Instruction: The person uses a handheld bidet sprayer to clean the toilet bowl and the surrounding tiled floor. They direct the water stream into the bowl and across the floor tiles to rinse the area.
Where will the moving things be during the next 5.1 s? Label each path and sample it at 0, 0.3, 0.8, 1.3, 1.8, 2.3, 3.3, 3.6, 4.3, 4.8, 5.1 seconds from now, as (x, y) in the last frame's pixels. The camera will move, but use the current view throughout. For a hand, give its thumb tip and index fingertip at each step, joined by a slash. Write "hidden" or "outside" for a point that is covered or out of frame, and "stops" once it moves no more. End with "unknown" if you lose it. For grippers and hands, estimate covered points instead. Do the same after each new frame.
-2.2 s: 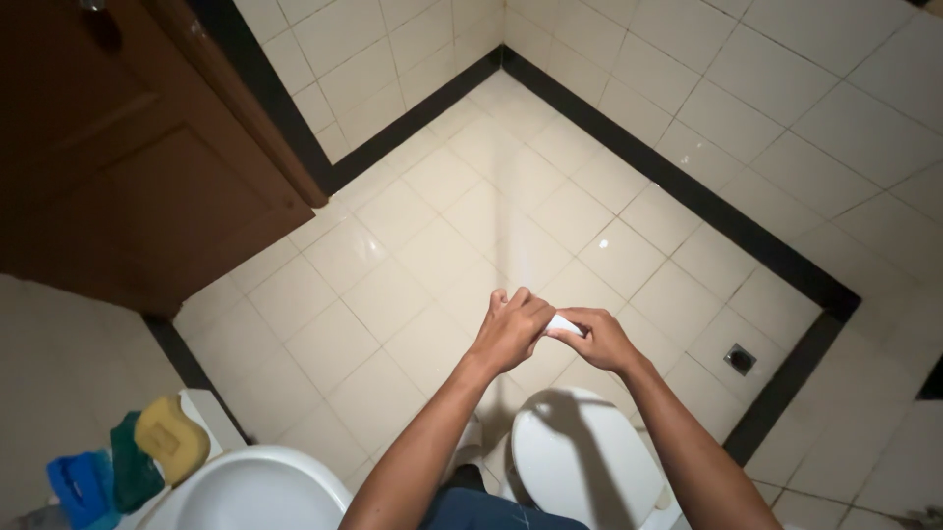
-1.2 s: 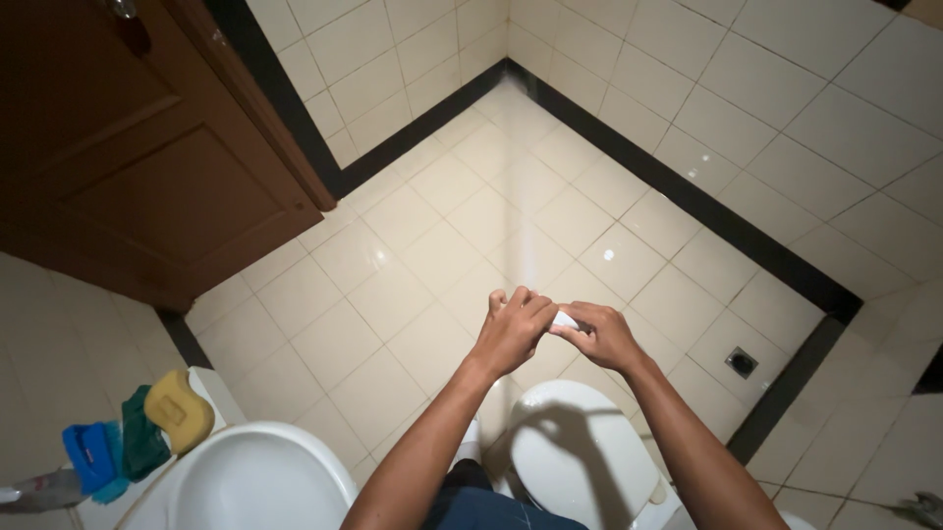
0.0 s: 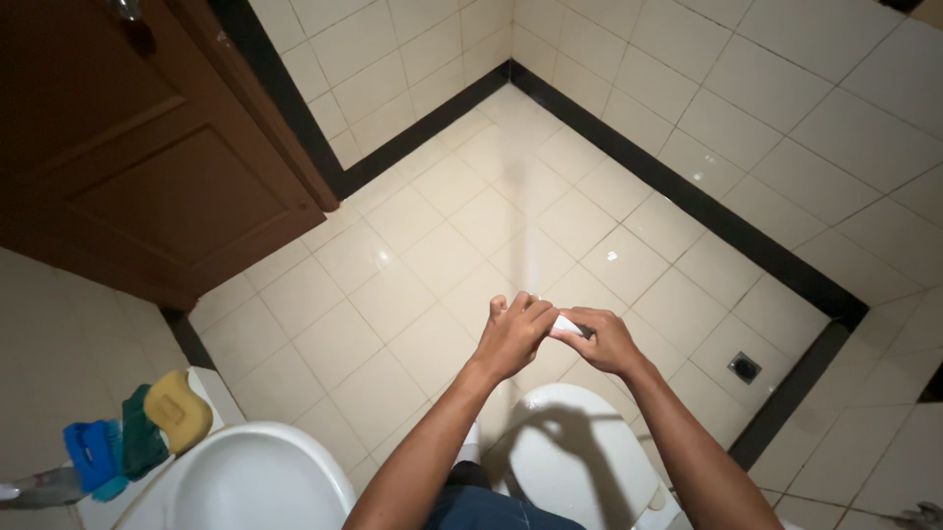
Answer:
white handheld bidet sprayer: (564, 324) (564, 325) (565, 328) (579, 328) (575, 326) (562, 326) (561, 329) (556, 331) (544, 337) stops
left hand: (540, 328)/(552, 319) (542, 329)/(552, 320) (547, 331)/(554, 324) (560, 331)/(567, 324) (555, 330)/(563, 322) (540, 331)/(551, 324) (530, 335)/(551, 324) (532, 339)/(542, 331) stops
right hand: (553, 334)/(551, 316) (553, 334)/(551, 317) (555, 334)/(554, 319) (566, 334)/(567, 319) (563, 334)/(564, 317) (551, 337)/(554, 320) (553, 340)/(550, 320) (548, 340)/(544, 321) (535, 347)/(532, 330) stops

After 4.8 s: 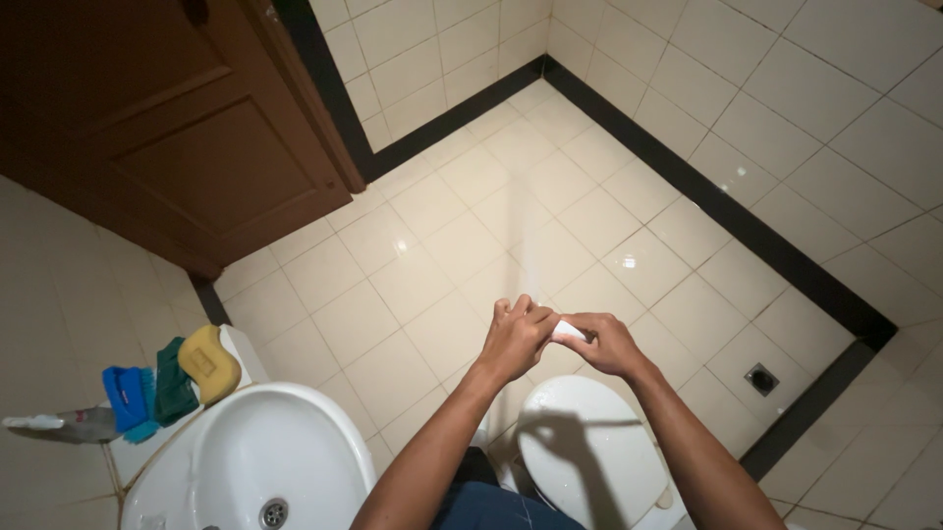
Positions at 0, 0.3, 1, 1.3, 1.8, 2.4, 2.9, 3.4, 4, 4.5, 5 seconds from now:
white handheld bidet sprayer: (566, 330) (568, 329) (574, 324) (577, 323) (577, 322) (580, 332) (591, 322) (614, 291) (640, 294) (672, 307) (709, 318)
left hand: (551, 336)/(555, 326) (551, 335)/(558, 323) (550, 328)/(567, 316) (552, 325)/(571, 314) (551, 326)/(571, 313) (551, 334)/(569, 322) (573, 325)/(585, 309) (597, 290)/(610, 277) (618, 281)/(640, 278) (653, 291)/(673, 293) (686, 299)/(712, 302)
right hand: (558, 338)/(554, 320) (558, 339)/(558, 318) (564, 335)/(566, 315) (567, 333)/(571, 314) (568, 334)/(569, 315) (563, 339)/(573, 333) (576, 328)/(575, 323) (596, 297)/(597, 293) (623, 291)/(625, 291) (656, 301)/(657, 302) (691, 310)/(694, 310)

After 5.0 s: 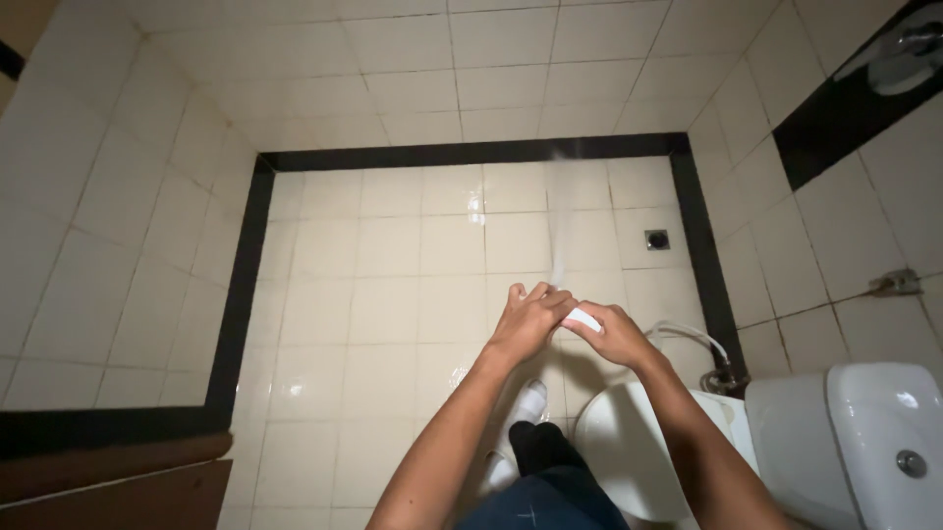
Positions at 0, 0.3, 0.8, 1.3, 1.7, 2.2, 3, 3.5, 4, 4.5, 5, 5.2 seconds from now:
white handheld bidet sprayer: (582, 318) (600, 305) (631, 282) (657, 275) (661, 288) (661, 312) (591, 325) (567, 331) (553, 329) (554, 310) (601, 333) (618, 341)
left hand: (555, 321)/(574, 306) (571, 304)/(592, 290) (599, 277)/(624, 269) (639, 269)/(658, 268) (639, 279)/(664, 279) (636, 292)/(665, 298) (577, 308)/(595, 315) (558, 309)/(569, 318) (544, 308)/(550, 317) (542, 288)/(552, 292) (582, 324)/(598, 320) (599, 336)/(617, 327)
right hand: (565, 322)/(565, 315) (583, 308)/(584, 299) (615, 285)/(615, 276) (643, 280)/(645, 273) (647, 300)/(646, 293) (650, 329)/(642, 311) (578, 318)/(590, 327) (554, 327)/(564, 321) (538, 325)/(549, 319) (540, 311)/(548, 305) (582, 333)/(592, 324) (601, 342)/(607, 335)

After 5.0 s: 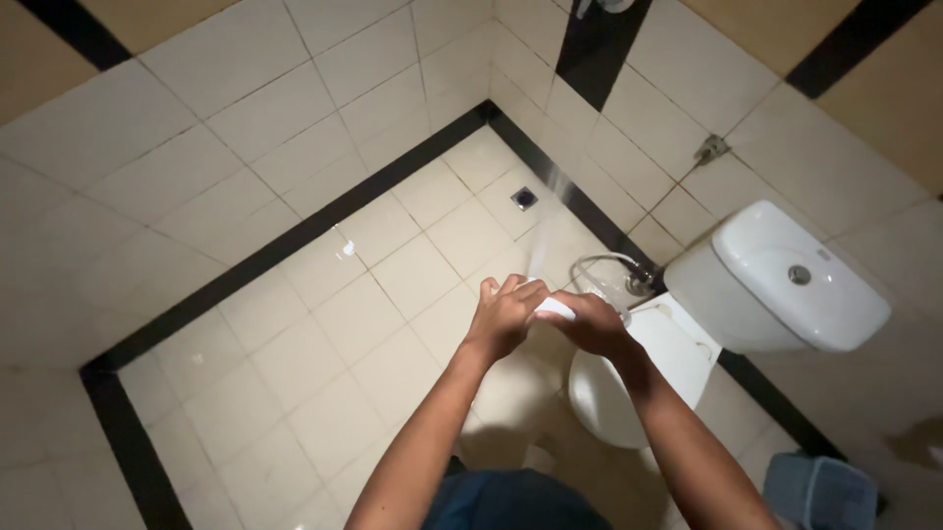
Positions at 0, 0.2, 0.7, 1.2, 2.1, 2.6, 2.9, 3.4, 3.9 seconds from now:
white handheld bidet sprayer: (554, 308) (571, 305) (581, 309) (589, 313) (632, 295) (641, 289) (640, 292) (646, 289) (653, 288)
left hand: (535, 312)/(545, 299) (555, 311)/(563, 294) (566, 321)/(569, 299) (576, 327)/(577, 308) (605, 306)/(623, 284) (615, 300)/(631, 276) (609, 303)/(630, 280) (614, 300)/(639, 278) (625, 297)/(646, 277)
right hand: (540, 319)/(541, 304) (559, 314)/(558, 304) (571, 322)/(571, 308) (579, 329)/(575, 313) (618, 309)/(617, 281) (628, 301)/(627, 275) (624, 305)/(623, 280) (629, 302)/(630, 275) (636, 300)/(639, 275)

